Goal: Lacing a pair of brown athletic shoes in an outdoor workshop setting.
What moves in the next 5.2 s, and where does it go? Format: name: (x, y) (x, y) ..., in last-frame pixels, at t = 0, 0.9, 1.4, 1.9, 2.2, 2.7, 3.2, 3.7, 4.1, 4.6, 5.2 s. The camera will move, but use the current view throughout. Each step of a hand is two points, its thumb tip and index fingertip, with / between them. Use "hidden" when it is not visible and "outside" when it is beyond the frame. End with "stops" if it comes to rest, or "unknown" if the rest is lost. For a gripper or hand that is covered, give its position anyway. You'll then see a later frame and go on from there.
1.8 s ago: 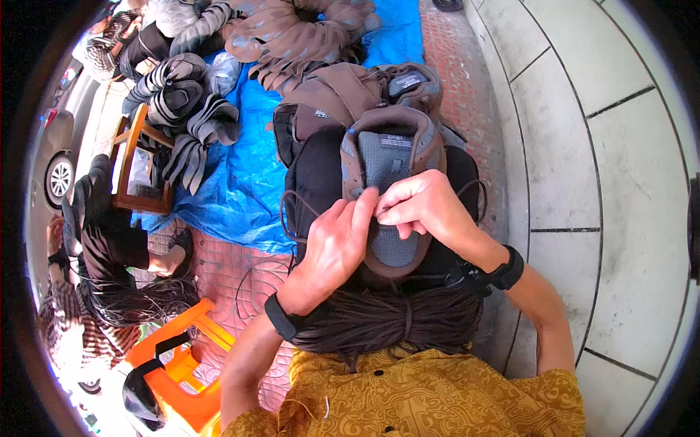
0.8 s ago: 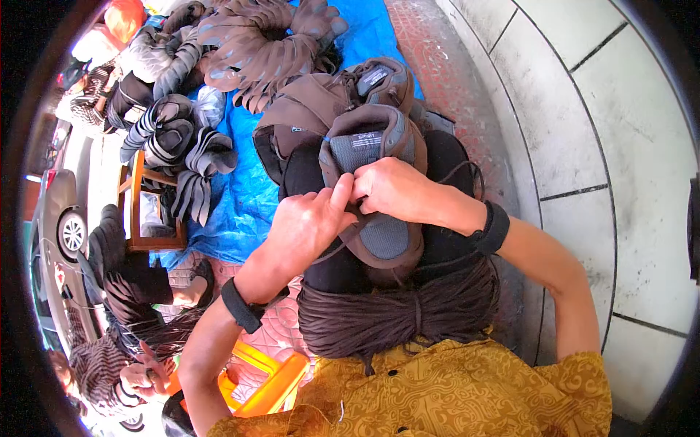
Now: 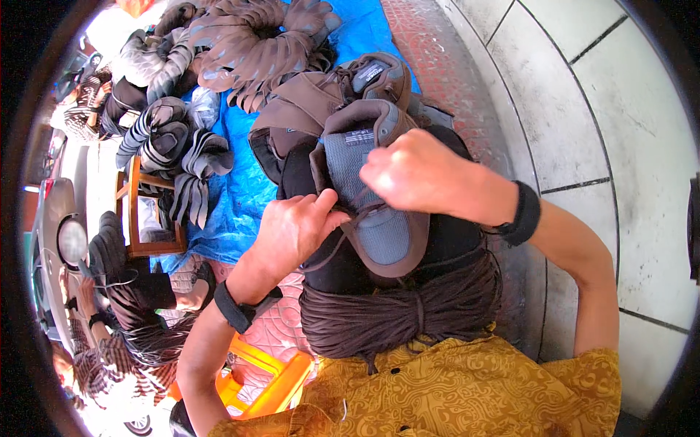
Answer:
brown and gray athletic shoe upper: (372, 188) (389, 176) (387, 176) (387, 180) (386, 175) (379, 180) (379, 180) (374, 188) (374, 190) (383, 184) (381, 179)
brown shoelace: (359, 214) (395, 207) (400, 207) (394, 195) (393, 186) (395, 190) (384, 189) (354, 212) (359, 230) (373, 216) (387, 204)
left hand: (343, 219)/(332, 203) (403, 202)/(401, 198) (385, 196)/(387, 194) (386, 182)/(383, 195) (390, 180)/(383, 189) (384, 193)/(376, 199) (378, 197)/(371, 192) (337, 240)/(347, 227) (378, 267)/(393, 247) (392, 252)/(402, 232) (412, 243)/(421, 225)
right hand: (377, 186)/(385, 180) (398, 199)/(393, 159) (411, 211)/(412, 199) (405, 191)/(414, 189) (402, 186)/(410, 189) (401, 188)/(413, 184) (401, 189)/(382, 146) (371, 195)/(353, 168) (366, 229)/(365, 226) (378, 208)/(383, 203) (412, 188)/(398, 177)

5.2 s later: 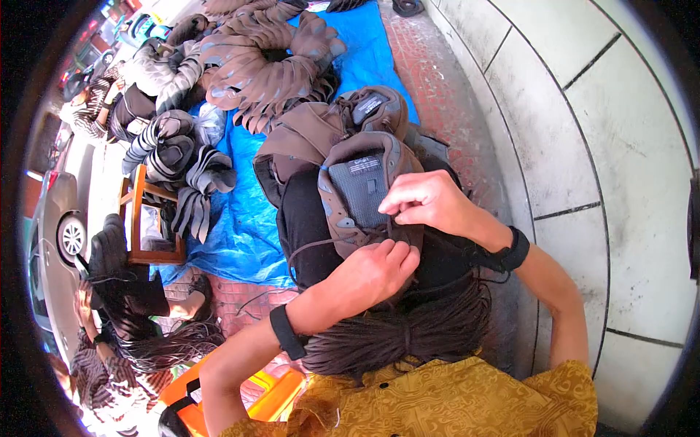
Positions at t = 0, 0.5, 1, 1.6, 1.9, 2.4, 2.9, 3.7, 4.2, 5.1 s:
brown shoelace: (377, 233) (375, 235) (366, 242) (377, 228) (374, 216) (376, 227) (378, 223) (371, 220) (364, 226) (376, 216)
left hand: (400, 269)/(408, 253) (414, 270)/(424, 249) (420, 277)/(423, 264) (262, 306)/(263, 302) (159, 297)/(160, 291) (151, 292)/(149, 285) (334, 250)/(333, 228) (358, 221)/(357, 215) (344, 227)/(341, 216) (315, 205)/(319, 189)
right hand: (400, 218)/(388, 208) (389, 226)/(382, 215) (373, 228)/(379, 222) (432, 191)/(440, 190) (486, 138)/(492, 140) (559, 137)/(559, 142) (443, 195)/(438, 183) (390, 209)/(379, 205) (387, 213)/(373, 210) (460, 142)/(456, 143)

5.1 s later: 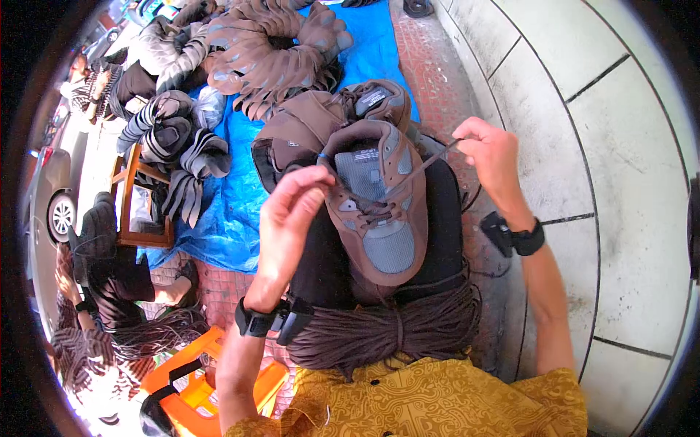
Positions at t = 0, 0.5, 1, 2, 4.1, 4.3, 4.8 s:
brown and gray athletic shoe upper: (375, 202) (375, 202) (375, 202) (377, 206) (360, 206) (363, 205) (365, 209)
brown shoelace: (377, 208) (373, 210) (373, 214) (357, 219) (372, 214) stops
left hand: (317, 191)/(322, 176) (133, 197)/(142, 183) (116, 223)/(118, 213) (336, 221)/(338, 211) (360, 199)/(352, 203) (366, 196)/(359, 200) (368, 211)/(361, 215)
right hand: (464, 142)/(461, 142) (563, 114)/(552, 95) (598, 126)/(593, 117) (368, 221)/(365, 215) (384, 211)/(393, 206) (388, 205)/(396, 207) (389, 205)/(398, 200)

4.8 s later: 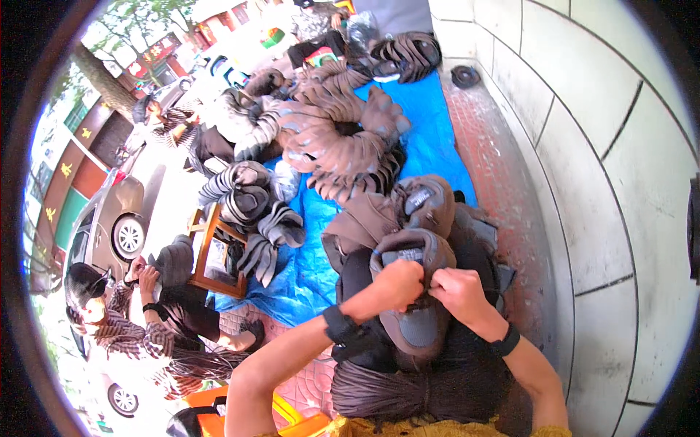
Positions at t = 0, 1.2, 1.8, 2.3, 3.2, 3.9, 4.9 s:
brown and gray athletic shoe upper: (415, 291) (423, 284) (423, 284) (420, 283) (420, 285) (426, 282) (426, 282)
brown shoelace: (420, 298) (406, 295) (411, 287) (406, 288) (414, 289) stops
left hand: (415, 293)/(410, 296) (334, 305)/(342, 298) (226, 259)/(231, 255) (373, 299)/(381, 283) (385, 303)/(390, 292) (261, 258)/(269, 254) (283, 243)/(288, 239)
right hand: (432, 289)/(439, 285) (443, 267)/(444, 263) (590, 188)/(584, 188) (492, 224)/(486, 226) (563, 181)/(554, 186) (592, 165)/(582, 171) (534, 186)/(532, 191)

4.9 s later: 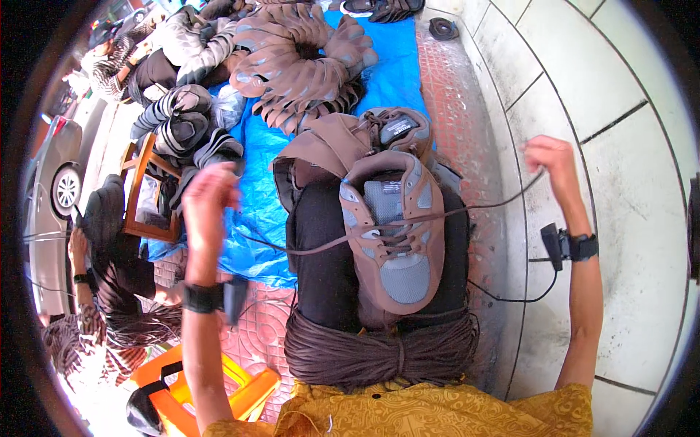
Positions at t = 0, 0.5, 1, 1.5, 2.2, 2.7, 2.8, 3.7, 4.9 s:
brown and gray athletic shoe upper: (395, 229) (392, 227) (390, 232) (384, 233) (367, 232) (371, 231) (385, 231) (379, 230) (378, 232)
brown shoelace: (394, 235) (381, 236) (368, 245) (366, 251) (359, 241) (356, 236) (367, 234) (384, 237) (389, 227)
left hand: (221, 175)/(227, 170) (351, 228)/(350, 222) (347, 241)/(351, 229) (350, 244)/(352, 230) (348, 232)/(342, 231) (374, 211)/(369, 209) (375, 191)/(378, 197) (376, 220)/(373, 218) (392, 217)/(391, 217)
right hand: (531, 146)/(526, 150) (399, 227)/(396, 225) (374, 245)/(374, 242) (371, 255)/(368, 250) (363, 243)/(362, 241) (363, 254)/(361, 249) (372, 257)/(371, 251) (399, 224)/(408, 228) (409, 215)/(417, 203)

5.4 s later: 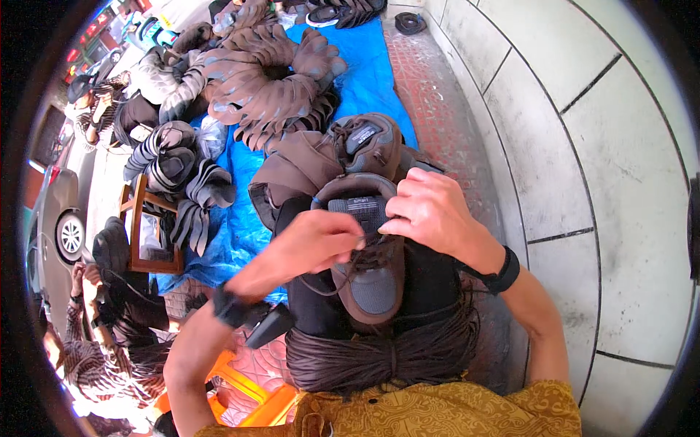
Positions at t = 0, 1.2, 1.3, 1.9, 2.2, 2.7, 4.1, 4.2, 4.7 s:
brown and gray athletic shoe upper: (364, 246) (368, 243) (385, 241) (365, 258) (360, 259) (365, 261) (362, 256) (348, 258) (355, 244)
brown shoelace: (363, 255) (368, 237) (392, 236) (351, 255) (317, 282) (360, 259) (346, 258) (327, 258) (353, 243)
left hand: (349, 244)/(357, 245) (381, 233)/(380, 226) (394, 227)/(393, 220) (302, 182)/(314, 174) (170, 61)/(188, 41) (211, 140)/(231, 123) (271, 232)/(277, 222) (275, 227)/(282, 219) (336, 228)/(338, 220)

